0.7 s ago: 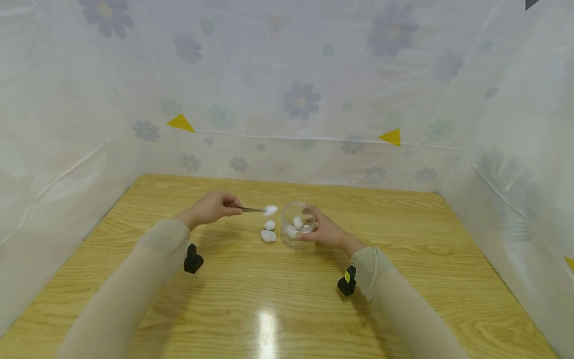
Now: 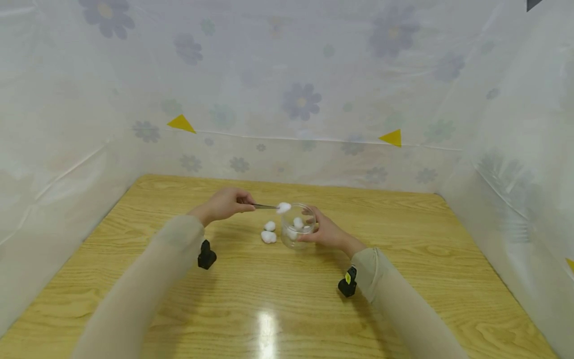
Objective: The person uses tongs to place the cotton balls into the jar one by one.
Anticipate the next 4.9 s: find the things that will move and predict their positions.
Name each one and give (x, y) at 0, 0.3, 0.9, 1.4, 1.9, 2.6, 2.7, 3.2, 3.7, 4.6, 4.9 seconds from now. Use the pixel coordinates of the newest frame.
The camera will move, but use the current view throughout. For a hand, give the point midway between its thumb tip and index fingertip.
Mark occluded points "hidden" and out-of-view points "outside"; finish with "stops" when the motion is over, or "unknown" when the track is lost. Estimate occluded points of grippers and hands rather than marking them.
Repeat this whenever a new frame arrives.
metal tweezers: (263, 206) (266, 205) (271, 206) (264, 210) (255, 219) (249, 232) (249, 232) (251, 232) (246, 226) (246, 214) (248, 210)
white cotton ball: (283, 207) (288, 207) (289, 222) stops
large white cotton ball: (268, 236) (268, 236) (268, 236) (268, 236) (268, 236) (268, 236) (268, 236) (269, 237) (266, 230) (266, 215) (268, 210)
left hand: (257, 209) (261, 209) (265, 209) (257, 212) (251, 222) (246, 234) (246, 234) (246, 235) (241, 228) (239, 216) (241, 213)

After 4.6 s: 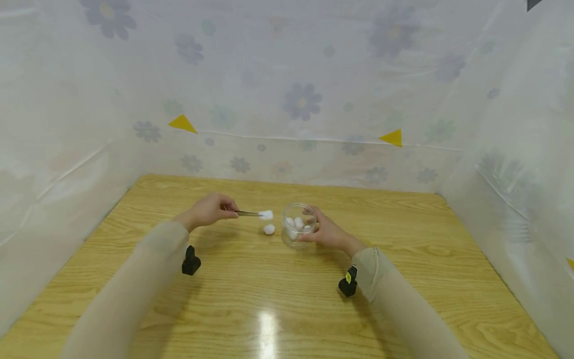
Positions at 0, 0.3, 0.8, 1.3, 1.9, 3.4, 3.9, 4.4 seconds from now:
metal tweezers: (247, 213) (248, 209) (253, 205) (262, 203) (273, 204) (280, 207) (272, 207) (263, 208)
large white cotton ball: (266, 214) (268, 209) (272, 205) (282, 203) (293, 204) (296, 228) stops
left hand: (240, 216) (242, 212) (247, 208) (255, 207) (267, 207) (275, 209) (267, 209) (259, 212)

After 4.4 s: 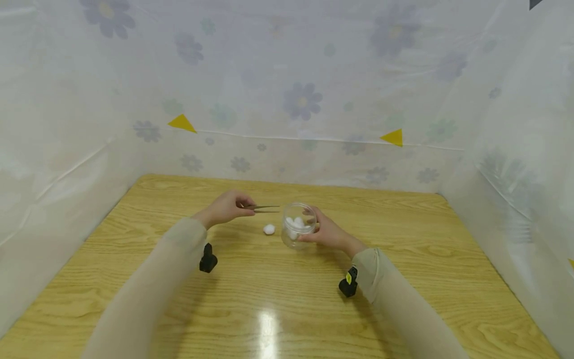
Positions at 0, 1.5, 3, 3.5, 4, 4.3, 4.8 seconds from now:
metal tweezers: (263, 208) (254, 226) (252, 226) (250, 221) (249, 214) (249, 212) (252, 207)
small white cotton ball: (269, 229) (269, 229) (268, 229) (267, 222) (266, 216) (266, 212) (269, 208)
left hand: (258, 212) (250, 229) (247, 229) (245, 224) (243, 218) (243, 215) (247, 210)

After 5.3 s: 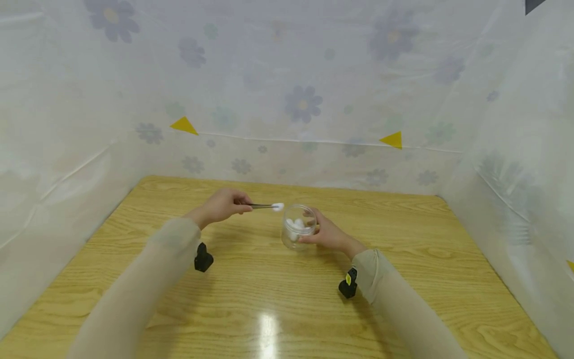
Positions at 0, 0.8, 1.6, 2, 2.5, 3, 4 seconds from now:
metal tweezers: (260, 205) (277, 205) (282, 207) (284, 209) (280, 204) (273, 200) (261, 212)
small white cotton ball: (278, 206) (294, 207) (300, 209) (296, 218) stops
left hand: (255, 209) (272, 208) (278, 209) (279, 211) (276, 209) (270, 207) (265, 220)

